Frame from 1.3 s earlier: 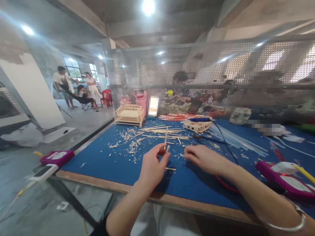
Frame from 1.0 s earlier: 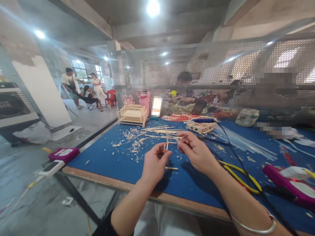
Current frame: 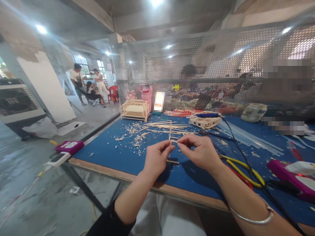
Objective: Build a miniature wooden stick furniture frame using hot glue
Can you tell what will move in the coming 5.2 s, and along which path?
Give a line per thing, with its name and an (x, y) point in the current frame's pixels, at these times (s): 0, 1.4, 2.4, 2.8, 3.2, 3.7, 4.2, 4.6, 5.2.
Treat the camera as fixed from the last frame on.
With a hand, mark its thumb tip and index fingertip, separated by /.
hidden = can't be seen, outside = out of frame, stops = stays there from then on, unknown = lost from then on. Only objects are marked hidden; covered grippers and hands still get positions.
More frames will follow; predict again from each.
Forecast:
wooden stick frame: (170, 136) (170, 135) (170, 135) (170, 136) (170, 136) (171, 136) (170, 135) (175, 123) (170, 126)
short wooden stick: (175, 141) (174, 141) (174, 141) (176, 141) (176, 139) (178, 141) (183, 134) (187, 127) (183, 133)
left hand: (174, 146)/(177, 143) (174, 146)/(177, 143) (174, 146)/(177, 144) (175, 148)/(178, 142) (175, 148)/(176, 145) (176, 147)/(178, 143) (176, 147)/(182, 144) (182, 136)/(187, 136) (178, 139)/(182, 137)
right hand: (179, 144)/(177, 147) (180, 143)/(176, 147) (180, 143)/(176, 146) (180, 146)/(176, 137) (186, 149)/(177, 135) (173, 148)/(172, 149) (174, 144)/(173, 148) (182, 131)/(181, 134) (185, 135)/(178, 134)

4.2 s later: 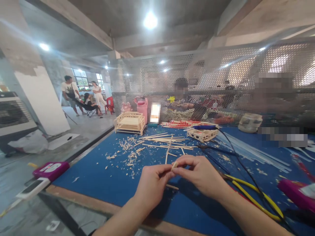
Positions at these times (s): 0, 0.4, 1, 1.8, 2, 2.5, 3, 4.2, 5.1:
wooden stick frame: (167, 155) (172, 142) (167, 143) (166, 146) (166, 146) (165, 147) (163, 152) (167, 153) (167, 153)
short wooden stick: (181, 154) (186, 147) (182, 152) (183, 156) (183, 156) (180, 160) (180, 172) (189, 176) (189, 175)
left hand: (176, 170)/(181, 166) (181, 157)/(187, 156) (177, 160)/(181, 157) (177, 163)/(182, 160) (176, 162)/(183, 159) (172, 161)/(178, 159) (170, 168)/(177, 169) (179, 170)/(184, 172) (179, 171)/(185, 172)
right hand: (173, 167)/(171, 172) (181, 151)/(179, 154) (185, 155)/(177, 153) (185, 157)/(179, 158) (185, 157)/(179, 158) (181, 161)/(177, 163) (179, 174)/(176, 176) (188, 178)/(185, 182) (189, 178)/(185, 181)

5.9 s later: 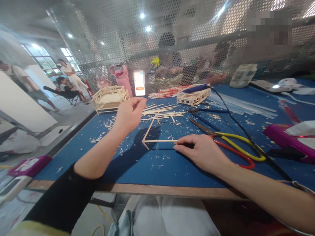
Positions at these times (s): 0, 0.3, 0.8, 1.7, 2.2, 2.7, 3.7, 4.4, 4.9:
wooden stick frame: (150, 129) (148, 130) (146, 134) (147, 127) (147, 129) (147, 131) (148, 125) stops
left hand: (146, 103)/(149, 104) (161, 115)/(162, 113) (155, 119)/(155, 119) (170, 141)/(175, 147) (171, 142)/(179, 147) (172, 143)/(179, 147) (169, 141)/(176, 126) (177, 143)/(179, 145) (173, 141)/(178, 146)
right hand: (175, 145)/(173, 148) (175, 145)/(173, 148) (175, 145)/(174, 148) (176, 144)/(175, 151) (179, 145)/(175, 151) (179, 145)/(175, 153) (188, 147)/(178, 141) (179, 146)/(176, 149) (181, 146)/(176, 151)

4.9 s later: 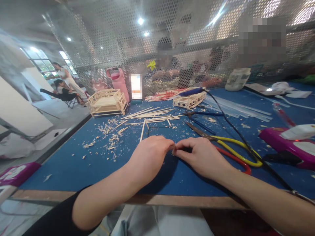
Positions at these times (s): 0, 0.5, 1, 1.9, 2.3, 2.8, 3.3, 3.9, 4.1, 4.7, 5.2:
left hand: (168, 147)/(173, 152) (170, 147)/(174, 153) (170, 148)/(173, 152) (169, 150)/(171, 152) (169, 150)/(172, 152) (166, 145)/(171, 143) (168, 145)/(173, 147) (168, 145)/(172, 148) (169, 146)/(172, 148) (168, 150)/(170, 154) (167, 149)/(172, 154)

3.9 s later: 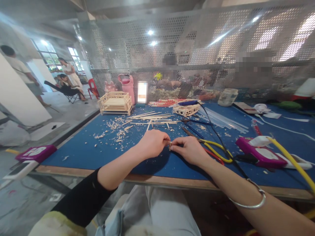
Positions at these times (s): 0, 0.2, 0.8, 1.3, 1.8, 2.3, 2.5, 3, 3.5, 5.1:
wooden stick frame: (148, 127) (148, 127) (147, 130) stops
left hand: (167, 141)/(170, 144) (167, 142)/(170, 144) (166, 145)/(168, 148) (166, 144)/(169, 149) (164, 144)/(172, 138) (142, 146)/(143, 137) (144, 147)/(145, 137) (145, 133)/(146, 127) (141, 116)/(142, 116) unknown
right hand: (171, 147)/(170, 152) (171, 147)/(170, 152) (171, 147)/(168, 151) (171, 147)/(169, 151) (171, 147)/(169, 151) (169, 150)/(169, 152) (170, 148)/(169, 151) (180, 141)/(177, 138) (182, 115)/(181, 118) (171, 119)/(171, 123)

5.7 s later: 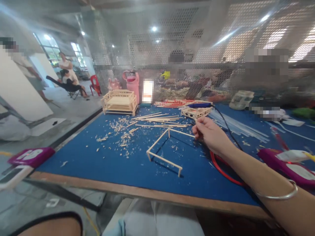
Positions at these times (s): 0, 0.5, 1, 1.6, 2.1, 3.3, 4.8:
wooden stick frame: (158, 140) (158, 142) (158, 139) (155, 141) (149, 144) (148, 146) (148, 150)
short wooden stick: (180, 172) (179, 174) (176, 170) (175, 171) (177, 168) stops
short wooden stick: hidden hidden hidden (192, 144) (195, 146) (181, 138) (180, 138)
right hand: (192, 121)/(197, 125) (190, 126)/(194, 129) (195, 124)/(196, 126) (192, 144)/(193, 145) (194, 143)/(196, 145) (181, 138)/(180, 140) (199, 123)/(193, 118)

